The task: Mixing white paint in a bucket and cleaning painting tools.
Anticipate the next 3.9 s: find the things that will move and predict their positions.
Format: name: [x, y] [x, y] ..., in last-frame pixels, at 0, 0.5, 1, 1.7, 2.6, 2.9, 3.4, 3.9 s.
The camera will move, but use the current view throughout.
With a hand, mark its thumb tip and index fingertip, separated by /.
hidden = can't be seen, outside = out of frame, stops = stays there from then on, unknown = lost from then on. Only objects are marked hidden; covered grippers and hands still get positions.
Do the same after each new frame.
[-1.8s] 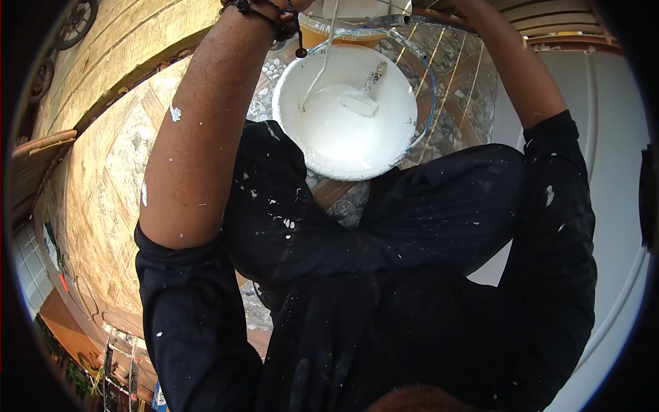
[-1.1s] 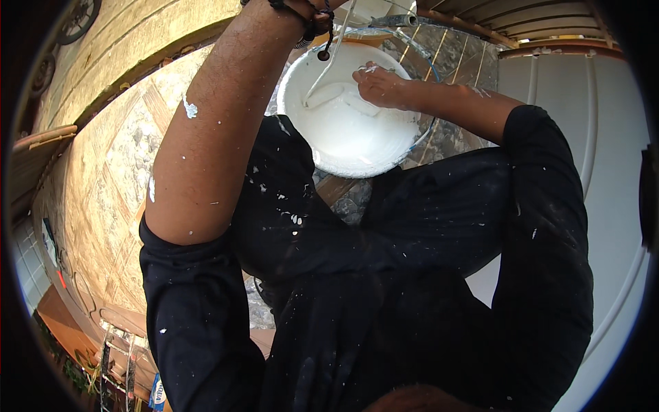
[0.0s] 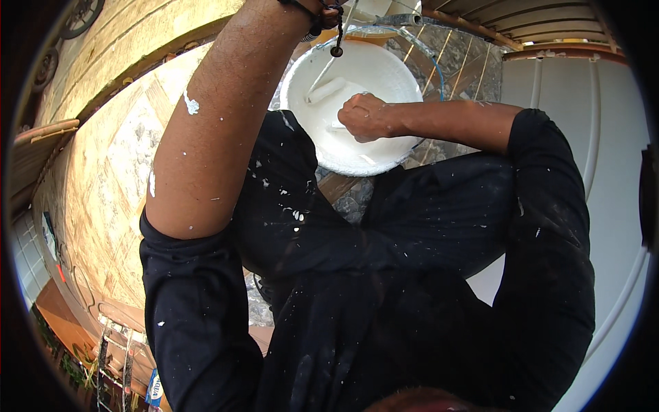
paint-covered paintbrush: [340, 124] [352, 99] [345, 129] [348, 103] [358, 96] [349, 95] [333, 119] [358, 127]
small paint roller with orange handle: [336, 57] [336, 53] [336, 50] [339, 49] stops
right hand: [367, 128]/[365, 123] [361, 97]/[362, 95] [355, 117]/[355, 116] [342, 115]/[340, 110] [355, 104]/[365, 109] [369, 91]/[372, 88] [352, 106]/[354, 102] [357, 128]/[354, 124]

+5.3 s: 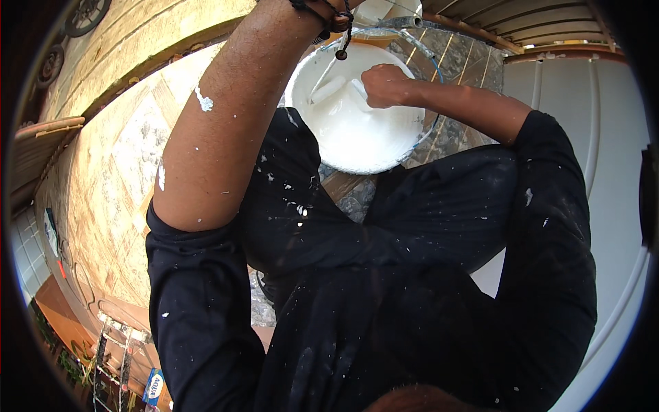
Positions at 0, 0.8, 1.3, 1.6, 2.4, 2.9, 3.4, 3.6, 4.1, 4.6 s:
paint-covered paintbrush: [361, 91] [341, 115] [337, 104] [340, 118] [353, 120] [353, 98] [323, 113] [327, 125] [344, 137] [351, 102]
small paint roller with orange handle: [337, 56] [336, 58] [342, 50] [340, 50] [336, 59] [345, 49] [346, 40] [347, 40] outside outside
right hand: [366, 94]/[373, 100] [358, 123]/[361, 119] [359, 102]/[357, 96] [348, 108]/[350, 106] [383, 119]/[378, 115] [371, 105]/[368, 101] [355, 106]/[355, 104] [337, 113]/[336, 110] [337, 108]/[332, 105] [351, 110]/[347, 104]

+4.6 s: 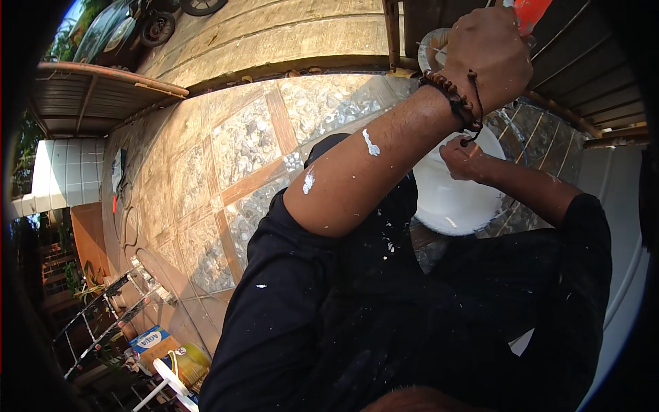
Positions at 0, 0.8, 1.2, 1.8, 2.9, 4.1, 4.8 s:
paint-covered paintbrush: [447, 165] [448, 189] [452, 163] [431, 174] [445, 189] [434, 169] [430, 169]
small paint roller with orange handle: [525, 19] [530, 16] [528, 10] [527, 0] [513, 13] [517, 32] [517, 32]
left hand: [517, 37]/[516, 34] [522, 44]/[510, 29] [525, 37]/[511, 20] [514, 32]/[498, 5] [515, 50]/[500, 26] [518, 36]/[504, 29] [524, 36]/[509, 29]
right hand: [445, 172]/[443, 166] [454, 184]/[456, 180] [459, 160]/[462, 154] [448, 174]/[449, 166] [459, 168]/[459, 164] [441, 193]/[443, 187] [439, 188]/[441, 182]

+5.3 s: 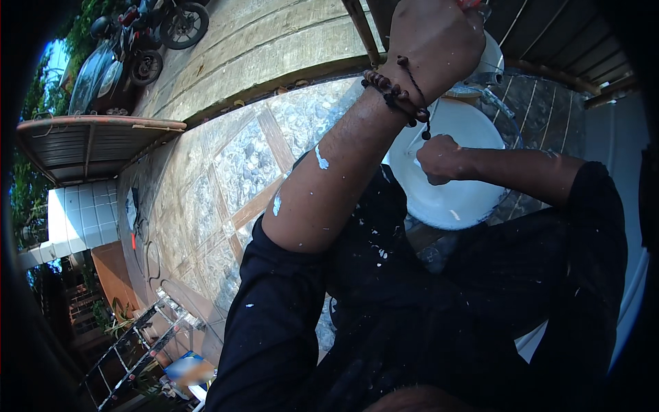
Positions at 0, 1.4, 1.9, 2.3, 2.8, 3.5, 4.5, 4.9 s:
paint-covered paintbrush: [420, 163] [431, 187] [431, 163] [451, 165] [436, 162] [431, 163] [433, 158] [451, 165]
small paint roller with orange handle: [468, 5] outside outside outside [427, 127] [435, 108] stops
left hand: [478, 3]/[462, 1] [481, 7]/outside [484, 10]/outside [478, 11]/[459, 2] [506, 35]/[492, 29] outside outside outside
right hand: [440, 187]/[440, 180] [434, 175]/[433, 170] [450, 170]/[452, 167] [458, 164]/[461, 159] [469, 199]/[472, 202] [450, 162]/[453, 156] [452, 177]/[449, 172] [453, 155]/[454, 154]

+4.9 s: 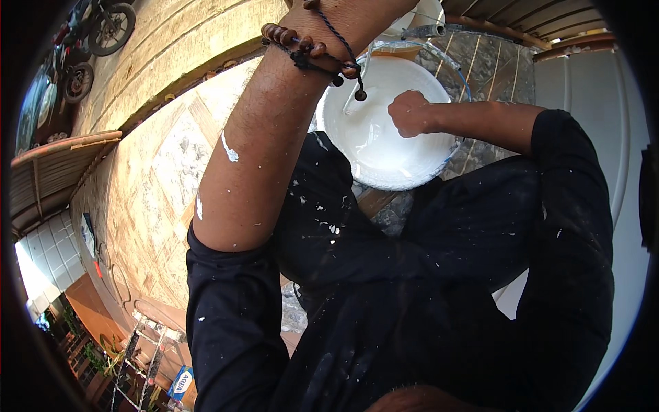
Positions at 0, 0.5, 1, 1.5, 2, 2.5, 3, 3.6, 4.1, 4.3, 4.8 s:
paint-covered paintbrush: [394, 124] [380, 132] [399, 124] [383, 135] [401, 135] [380, 153] [387, 115] [369, 126] [391, 147] [391, 129] [370, 118]
small paint roller with orange handle: [368, 59] [370, 59] outside outside outside [346, 103] [373, 62] stops
right hand: [396, 113]/[396, 112] [406, 131]/[407, 134] [365, 93]/[369, 91] [401, 126]/[405, 125] [401, 121]/[400, 113] [439, 170]/[438, 164] [403, 130]/[403, 125] [399, 111]/[402, 110] [387, 138]/[390, 139] [402, 136]/[400, 134] [389, 132]/[392, 130]

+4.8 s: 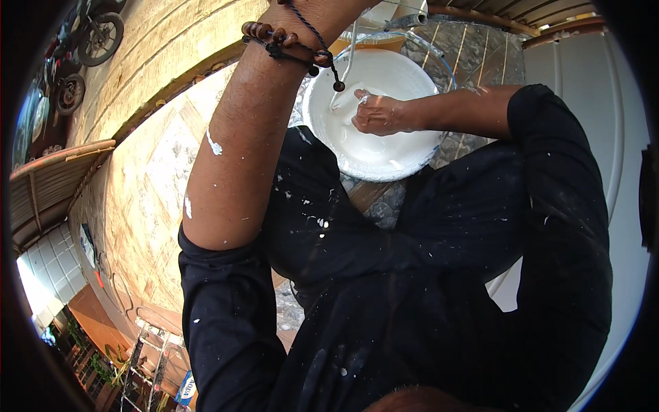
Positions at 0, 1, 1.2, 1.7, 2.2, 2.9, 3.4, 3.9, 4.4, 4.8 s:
paint-covered paintbrush: [357, 111] [371, 101] [380, 107] [378, 142] [357, 111] [368, 113] [370, 132] [366, 114] [382, 112] [383, 125]
small paint roller with orange handle: [352, 51] [352, 52] [353, 52] [340, 77] [350, 53] outside outside outside outside [332, 87]
right hand: [377, 124]/[380, 122] [383, 113]/[387, 114] [388, 101]/[390, 101] [392, 121]/[389, 118] [379, 131]/[378, 127] [374, 87]/[376, 85] [368, 127]/[374, 126] [376, 132]/[375, 123] [384, 109]/[382, 103] [451, 157]/[451, 151]

